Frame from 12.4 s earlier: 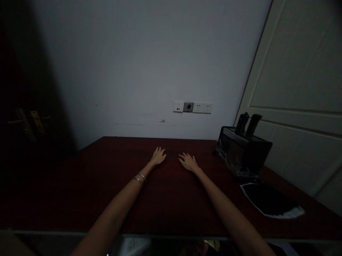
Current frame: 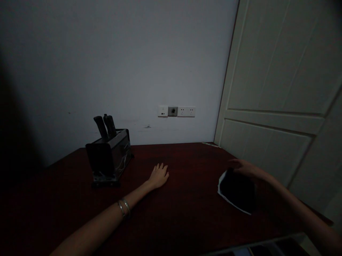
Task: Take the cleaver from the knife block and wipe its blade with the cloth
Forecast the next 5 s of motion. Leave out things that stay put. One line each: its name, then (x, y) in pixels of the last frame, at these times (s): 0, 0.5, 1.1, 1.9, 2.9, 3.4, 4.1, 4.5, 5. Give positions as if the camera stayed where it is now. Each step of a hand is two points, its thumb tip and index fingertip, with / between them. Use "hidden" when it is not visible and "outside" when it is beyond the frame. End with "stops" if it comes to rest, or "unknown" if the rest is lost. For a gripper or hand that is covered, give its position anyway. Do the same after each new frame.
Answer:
black and white cloth: (237, 191) (186, 167) (102, 200) (88, 213) (87, 207) stops
left hand: (169, 173)/(167, 166) (179, 176)/(179, 173) (88, 199)/(91, 189) (98, 223)/(110, 201) (157, 165)/(153, 160) (157, 167)/(154, 162) (160, 163)/(157, 160) stops
right hand: (235, 171)/(226, 163) (189, 152)/(185, 143) (119, 184)/(122, 174) (130, 195)/(126, 185) (176, 165)/(175, 162) stops

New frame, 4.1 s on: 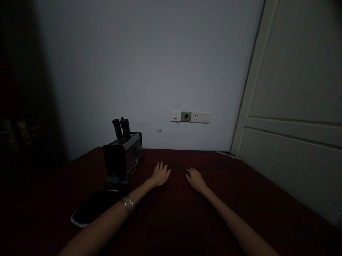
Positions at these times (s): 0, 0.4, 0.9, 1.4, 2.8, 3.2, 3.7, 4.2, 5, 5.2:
left hand: (171, 170)/(167, 166) (170, 171)/(168, 165) (170, 170)/(168, 165) (170, 171)/(168, 165) (105, 118)/(108, 108) (113, 132)/(115, 128) (119, 134)/(121, 132) (119, 134)/(120, 133) (118, 134)/(120, 131) (118, 132)/(120, 129)

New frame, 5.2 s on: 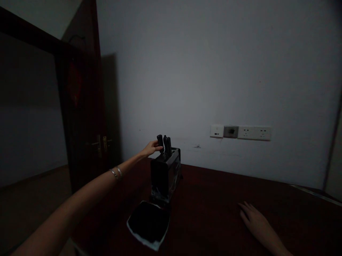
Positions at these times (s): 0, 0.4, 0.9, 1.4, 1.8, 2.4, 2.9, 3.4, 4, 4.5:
black-handled steel cleaver: (161, 146) (159, 142) (158, 136) (152, 123) (151, 106) (190, 102) (231, 149) (241, 157) (247, 173) (244, 181)
left hand: (163, 148)/(164, 145) (162, 137)/(162, 135) (160, 124)/(160, 123) (156, 106)/(155, 105) (153, 86)/(153, 85) (195, 73)/(193, 74) (241, 133)/(241, 127) (249, 158)/(251, 151) (245, 173)/(257, 168) (247, 199)/(263, 196)
right hand: (240, 212)/(238, 205) (240, 213)/(239, 205) (240, 212)/(238, 206) (241, 213)/(237, 205) (241, 213)/(237, 206) (258, 171)/(251, 173) (264, 153)/(251, 163) (252, 164)/(238, 170) (255, 168)/(245, 175) (247, 174)/(244, 187)

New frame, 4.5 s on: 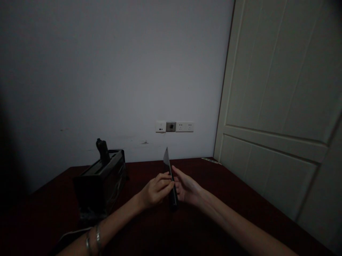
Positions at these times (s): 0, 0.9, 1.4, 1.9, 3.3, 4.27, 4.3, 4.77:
black and white cloth: (72, 239) (72, 239) (81, 245) (101, 233) (167, 172) (168, 171) (168, 170) (173, 174)
black-handled steel cleaver: (170, 174) (170, 176) (177, 180) (172, 185) (171, 196) (170, 195) (169, 195) (175, 191)
left hand: (169, 191)/(177, 186) (166, 219)/(174, 210) outside/(99, 239) (105, 230)/(108, 226) (163, 170)/(168, 167) (171, 179)/(174, 165) (170, 177)/(173, 164) (175, 184)/(178, 168)
right hand: (173, 167)/(170, 180) (169, 175)/(169, 192) (183, 178)/(180, 189) (180, 187)/(175, 197) (177, 193)/(175, 204) (178, 193)/(174, 208) (177, 193)/(173, 209) (180, 193)/(176, 211)

